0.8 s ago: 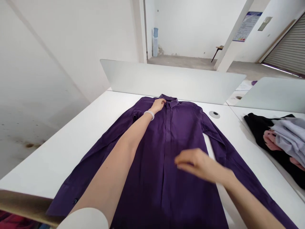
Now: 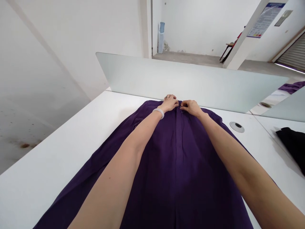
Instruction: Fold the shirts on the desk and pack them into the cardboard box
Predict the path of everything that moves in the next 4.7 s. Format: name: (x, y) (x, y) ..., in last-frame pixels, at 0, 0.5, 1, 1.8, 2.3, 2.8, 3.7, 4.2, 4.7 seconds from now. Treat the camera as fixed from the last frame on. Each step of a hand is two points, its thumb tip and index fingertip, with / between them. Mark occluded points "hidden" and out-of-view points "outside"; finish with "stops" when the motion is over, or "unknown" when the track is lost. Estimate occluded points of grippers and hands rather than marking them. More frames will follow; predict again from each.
purple button-up shirt: (177, 162) (178, 165) (179, 179) (181, 210) (174, 216) (180, 212) (189, 220) (176, 178) (176, 165)
left hand: (178, 105)/(178, 105) (178, 105)/(178, 105) outside outside outside outside outside (194, 105)/(185, 107) (193, 103)/(190, 104)

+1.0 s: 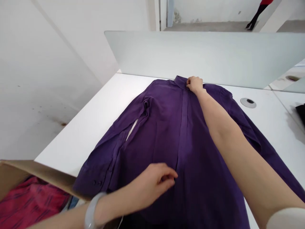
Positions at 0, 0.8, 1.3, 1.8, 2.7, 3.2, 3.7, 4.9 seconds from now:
purple button-up shirt: (182, 146) (180, 158) (174, 160) (179, 157) (184, 158) (179, 142) (180, 135) (183, 132)
left hand: (174, 182)/(180, 182) outside outside outside/(173, 210) (141, 226)/(149, 200) (201, 80)/(192, 84) (201, 79)/(198, 81) (157, 77)/(155, 83)

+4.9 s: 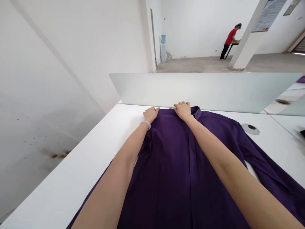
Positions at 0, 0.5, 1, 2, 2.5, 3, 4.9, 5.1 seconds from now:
purple button-up shirt: (191, 167) (189, 167) (190, 176) (188, 178) (188, 184) (195, 189) hidden (187, 185)
left hand: (158, 108)/(155, 112) (156, 109)/(153, 112) (122, 149)/(119, 152) (107, 135)/(106, 131) (185, 133)/(185, 124) (243, 146)/(241, 137) (229, 127)/(223, 119) (174, 113)/(188, 116)
right hand: (176, 108)/(175, 108) (176, 110)/(176, 110) (177, 128)/(178, 128) (179, 128)/(178, 128) outside outside unknown

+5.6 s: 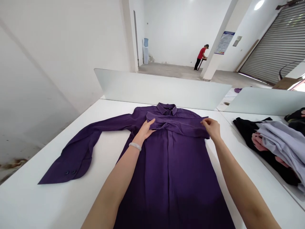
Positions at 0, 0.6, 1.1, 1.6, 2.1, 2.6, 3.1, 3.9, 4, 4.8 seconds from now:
purple button-up shirt: (168, 164) (165, 163) (163, 163) (164, 164) (163, 160) (162, 157) (164, 157) (161, 158) (160, 156) (158, 148)
left hand: (156, 119)/(156, 117) (158, 125)/(155, 119) (142, 117)/(139, 113) (138, 117)/(135, 114) (165, 123)/(167, 118) (192, 131)/(194, 129) (192, 133)/(191, 129) (176, 131)/(178, 125) (178, 132)/(179, 125) (203, 116)/(201, 117)
right hand: (202, 122)/(201, 123) (194, 138)/(194, 141) (192, 141)/(189, 141) (201, 136)/(200, 137) (202, 117)/(201, 116) (200, 117)/(199, 117) (208, 135)/(208, 137) (207, 137)/(202, 139) (206, 137)/(202, 139) (210, 140)/(204, 141)

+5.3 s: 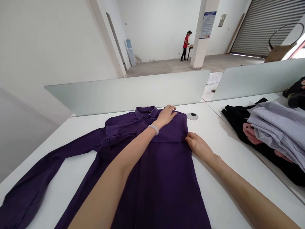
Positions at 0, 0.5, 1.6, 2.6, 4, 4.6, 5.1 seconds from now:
purple button-up shirt: (141, 167) (144, 175) (150, 172) (145, 171) (151, 169) (148, 174) (152, 172)
left hand: (176, 113)/(176, 110) (110, 129)/(111, 128) (107, 144)/(109, 143) (107, 141)/(104, 149) (114, 127)/(115, 128) (87, 134)/(89, 132) (30, 185)/(21, 181)
right hand: (190, 140)/(187, 145) (187, 141)/(185, 144) (165, 118)/(165, 117) (114, 135)/(115, 134) (181, 117)/(182, 118) (179, 129)/(179, 128) (173, 128)/(172, 126)

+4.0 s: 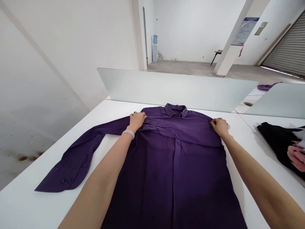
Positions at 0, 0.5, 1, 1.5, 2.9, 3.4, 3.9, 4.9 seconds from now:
purple button-up shirt: (174, 164) (175, 168) (176, 168) (172, 172) (175, 170) (176, 172) (177, 176) (176, 167)
left hand: (146, 116)/(145, 118) (125, 117)/(125, 116) (78, 149)/(70, 144) (26, 137)/(42, 133) (134, 127)/(117, 114) (131, 132)/(136, 126) (136, 133)/(144, 131) (135, 134)/(144, 131)
right hand: (211, 122)/(211, 123) (210, 133)/(209, 132) (205, 131)/(203, 129) (131, 121)/(128, 120) unknown

